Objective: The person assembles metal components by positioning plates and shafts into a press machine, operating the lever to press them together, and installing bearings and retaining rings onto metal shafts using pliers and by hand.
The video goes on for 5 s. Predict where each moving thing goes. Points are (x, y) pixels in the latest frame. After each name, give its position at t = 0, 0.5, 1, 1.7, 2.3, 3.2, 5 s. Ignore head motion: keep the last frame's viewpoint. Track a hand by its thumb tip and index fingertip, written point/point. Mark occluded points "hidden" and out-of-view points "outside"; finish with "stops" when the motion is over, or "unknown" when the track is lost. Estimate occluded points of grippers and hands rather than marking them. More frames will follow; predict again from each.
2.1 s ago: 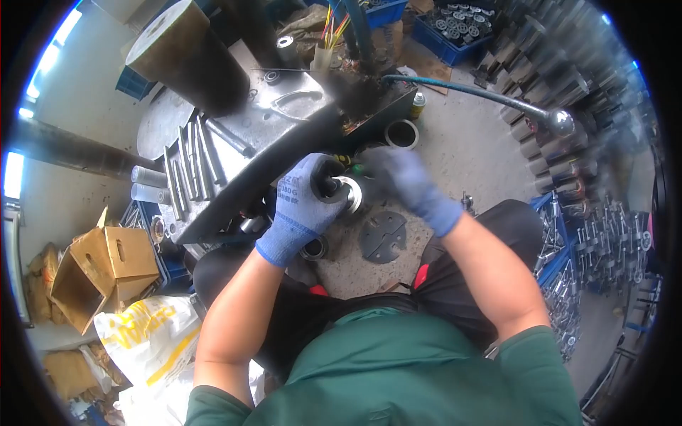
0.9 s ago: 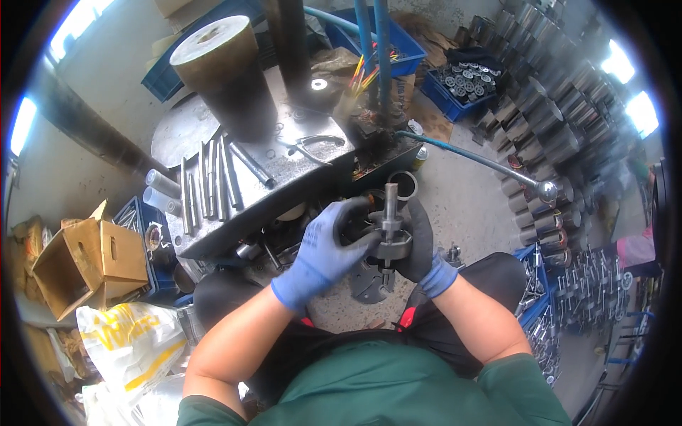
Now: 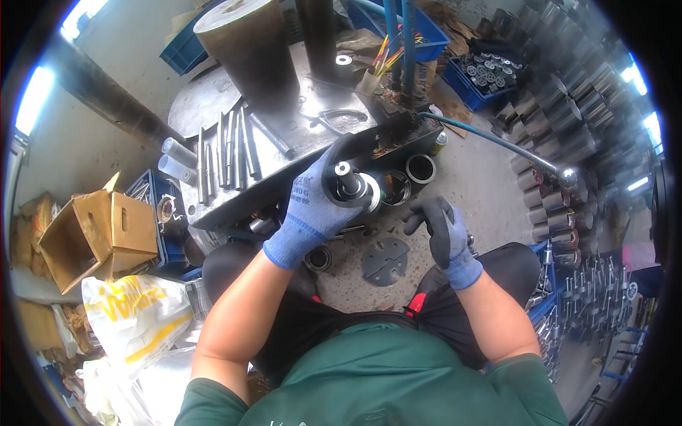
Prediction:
metal rotor shaft with bearing: (355, 189) (367, 195) (365, 202) (405, 218) (420, 203) (447, 199) (424, 192)
thick round metal disc: (231, 12) (231, 12) (231, 12) (231, 12) (242, 11) (320, 256) (320, 256)
left hand: (369, 195)/(347, 140) (376, 207)/(362, 147) (359, 212)/(373, 169) (346, 205)/(351, 175) (257, 37)/outside (357, 237)/(376, 220) unknown
right hand: (427, 202)/(409, 207) (385, 175)/(373, 167) (402, 191)/(373, 217) (433, 172)/(402, 187) (426, 194)/(417, 172) (464, 178)/(447, 171) (431, 167)/(429, 178)

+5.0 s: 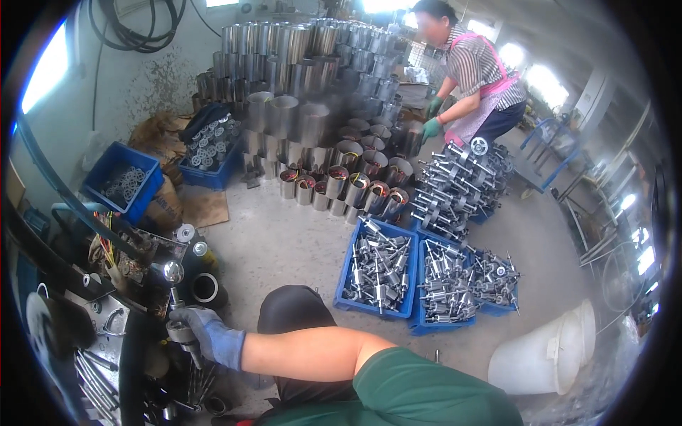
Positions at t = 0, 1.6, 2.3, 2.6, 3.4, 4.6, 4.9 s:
metal rotor shaft with bearing: (183, 331) (198, 323) (205, 331) (194, 334) (198, 328) (203, 334) (207, 350)
semicircular steel plate with holes: (247, 372) (247, 372) (255, 358) (254, 363) (150, 372) (164, 360) (162, 372)
right hand: (172, 311)/(177, 320) (192, 302)/(188, 305) (199, 310)/(197, 313) (187, 306)/(183, 316) (188, 298)/(181, 321) (193, 309)/(183, 320) (188, 318)/(190, 335)

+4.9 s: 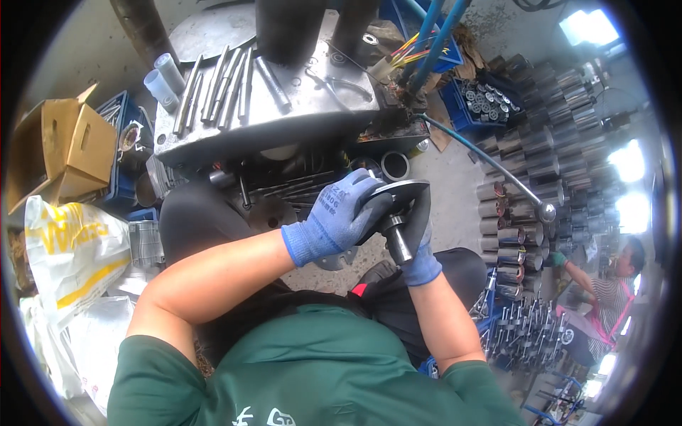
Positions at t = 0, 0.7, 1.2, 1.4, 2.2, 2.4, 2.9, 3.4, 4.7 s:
metal rotor shaft with bearing: (388, 215) (395, 168) (384, 129) (358, 140) (351, 135) (347, 120) (336, 125) (362, 168) (359, 196)
semicircular steel plate with holes: (388, 199) (361, 172) (352, 158) (329, 163) (324, 157) (321, 145) (314, 150) (336, 170) (334, 179)
semicircular steel plate with holes: (338, 260) (338, 260) (338, 260) (331, 261) (350, 243) (398, 190) (447, 168) (443, 169) (427, 192)
left hand: (386, 206)/(385, 187) (336, 114)/(361, 119) (313, 104)/(349, 112) (294, 115)/(326, 122) (294, 108)/(328, 117) (284, 93)/(332, 97) (283, 96)/(329, 102) (319, 122)/(340, 134) (330, 145)/(337, 155)
right hand: (421, 187)/(388, 188) (410, 188)/(401, 176) (358, 258)/(352, 245) (345, 258)/(338, 245) (365, 254)/(364, 240) (405, 221)/(403, 199) (461, 178)/(426, 148) (423, 173)/(424, 166) (395, 189)/(394, 184)

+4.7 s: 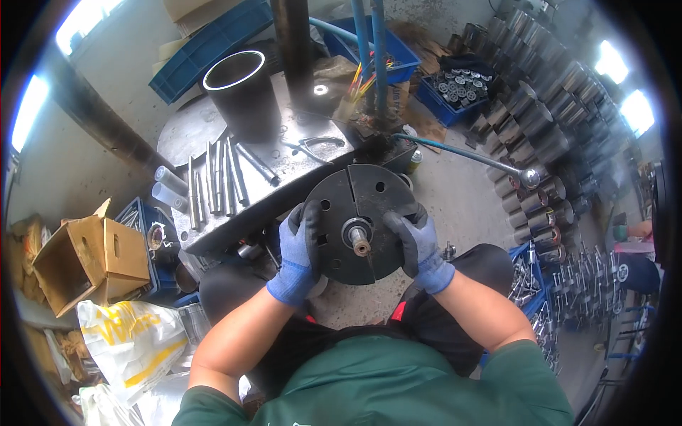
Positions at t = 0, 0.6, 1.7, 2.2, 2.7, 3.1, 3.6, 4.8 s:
metal rotor shaft with bearing: (358, 234) (342, 217) (274, 183) (113, 150) (186, 45) (206, 58) (202, 73) (221, 56)
semicircular steel plate with holes: (330, 228) (313, 221) (269, 208) (99, 165) (175, 60) (194, 75) (193, 87) (210, 78)
semicircular steel plate with holes: (386, 220) (377, 217) (313, 176) (175, 141) (229, 30) (248, 50) (244, 63) (258, 60)
left hand: (317, 202)/(328, 206) (302, 200)/(320, 198) (267, 183)/(295, 166) (187, 180)/(230, 137) (208, 169)/(248, 140) (204, 171)/(241, 146) (220, 173)/(251, 157) (286, 202)/(291, 186)
right hand: (387, 216)/(387, 212) (380, 192)/(371, 188) (347, 212)/(341, 211) (304, 102)/(236, 105) (237, 32)/(236, 39) (255, 54)/(256, 61) (261, 80)/(262, 93) (386, 228)/(369, 175)

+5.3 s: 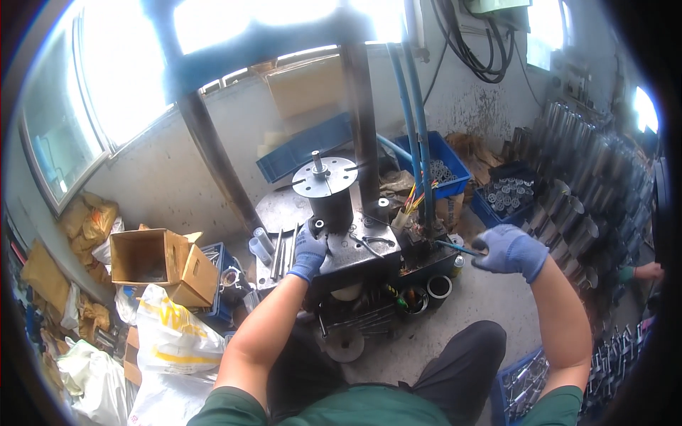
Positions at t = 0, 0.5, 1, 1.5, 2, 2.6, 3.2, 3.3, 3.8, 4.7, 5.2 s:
thick dark steel rod: (319, 230) (309, 229) (296, 127) (307, 126) (310, 126) (309, 123) (303, 122) (311, 123) stops
blue lever with chrome ball knob: (467, 250) (459, 249) (457, 249) (460, 263) (461, 274) (462, 275) (459, 274) (463, 275) (462, 275) (464, 276) (462, 269)
left hand: (324, 230)/(318, 220) (319, 238)/(314, 231) (308, 139)/(303, 136) (318, 143)/(312, 138) stops
right hand: (474, 261)/(480, 249) (459, 277)/(473, 262) (464, 273)/(474, 258) (463, 307)/(473, 295) (467, 324)/(478, 324) (467, 324)/(481, 322) (466, 324)/(479, 321) (467, 325)/(481, 322) (467, 324)/(480, 323) (467, 325)/(480, 322) (474, 314)/(475, 306)

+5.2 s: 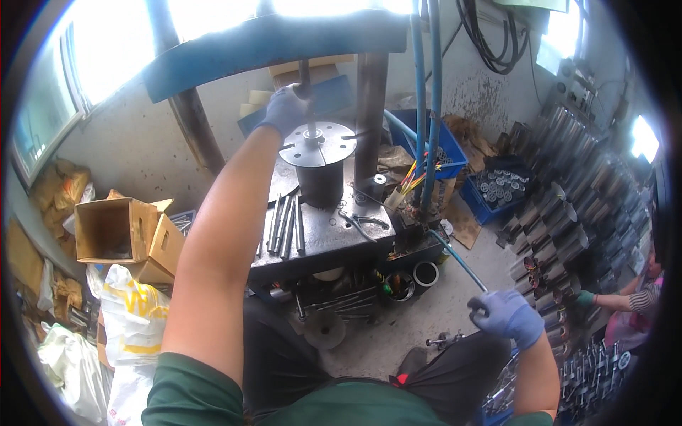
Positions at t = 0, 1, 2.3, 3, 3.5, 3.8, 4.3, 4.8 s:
thick dark steel rod: (306, 83) (314, 98) (294, 189) (281, 188) (281, 137) (276, 139) (258, 127) (288, 117)
blue lever with chrome ball knob: (461, 263) (462, 249) hidden hidden hidden (467, 241) stops
left hand: (311, 99)/(305, 97) (324, 100)/(318, 95) (307, 199)/(308, 192) (295, 196)/(293, 188) (291, 141)/(291, 141) (297, 142)/(296, 143) (274, 134)/(271, 132) (306, 127)/(307, 114)
right hand: (474, 316)/(474, 307) (486, 280)/(486, 271) (330, 101)/(330, 101) (310, 104)/(311, 111) (306, 110)/(311, 114) (312, 111)/(315, 116) (293, 115)/(298, 114) (299, 129)/(298, 120)

